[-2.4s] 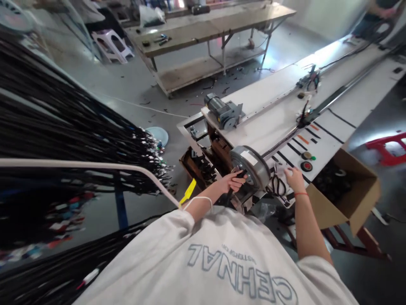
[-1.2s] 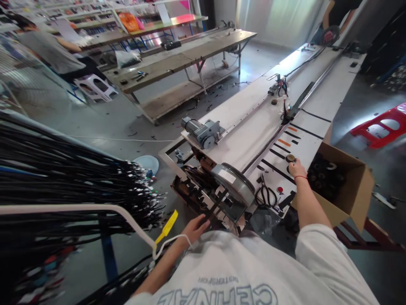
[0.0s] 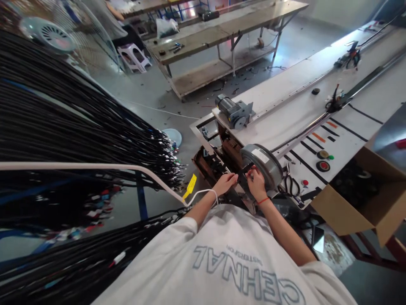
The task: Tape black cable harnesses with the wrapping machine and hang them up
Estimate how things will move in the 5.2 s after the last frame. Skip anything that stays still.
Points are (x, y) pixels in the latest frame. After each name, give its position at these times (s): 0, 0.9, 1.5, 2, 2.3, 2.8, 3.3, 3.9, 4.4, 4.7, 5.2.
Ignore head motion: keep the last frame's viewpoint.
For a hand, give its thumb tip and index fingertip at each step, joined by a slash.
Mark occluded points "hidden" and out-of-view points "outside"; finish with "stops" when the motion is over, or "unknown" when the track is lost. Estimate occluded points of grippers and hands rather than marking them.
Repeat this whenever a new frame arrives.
left hand: (239, 175)/(235, 183) (239, 175)/(236, 183) (242, 182)/(241, 183) (231, 196)/(230, 199) (230, 196)/(227, 200) (236, 190)/(235, 194) (240, 186)/(235, 190) (231, 204)/(227, 206) (240, 188)/(237, 190) (245, 184)/(242, 185) (227, 196)/(226, 196)
right hand: (247, 173)/(247, 174) (248, 176)/(249, 177) (241, 173)/(240, 162) (307, 176)/(314, 181) (307, 181)/(316, 189) stops

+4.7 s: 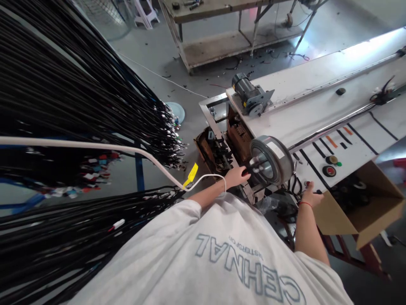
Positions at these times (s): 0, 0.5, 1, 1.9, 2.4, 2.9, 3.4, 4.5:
left hand: (249, 175)/(245, 176) (228, 183)/(226, 183) (237, 176)/(235, 179) (252, 167)/(246, 176) (231, 181)/(228, 182) (243, 176)/(240, 179) (246, 174)/(243, 177) (242, 175)/(240, 184)

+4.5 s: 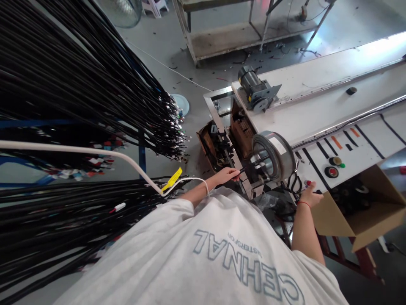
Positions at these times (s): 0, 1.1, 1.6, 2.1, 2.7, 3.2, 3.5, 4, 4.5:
black-handled scissors: (296, 178) (296, 178) (296, 178) (296, 178) (296, 178) (296, 178) (296, 178) (298, 188) (253, 177)
left hand: (242, 170)/(239, 178) (238, 179)/(235, 181) (242, 174)/(240, 175) (247, 169)/(245, 168) (249, 164)/(248, 171) unknown
right hand: (312, 183)/(317, 191) (311, 183)/(317, 192) (312, 183)/(317, 192) (311, 182)/(316, 191) (312, 167)/(328, 166) unknown

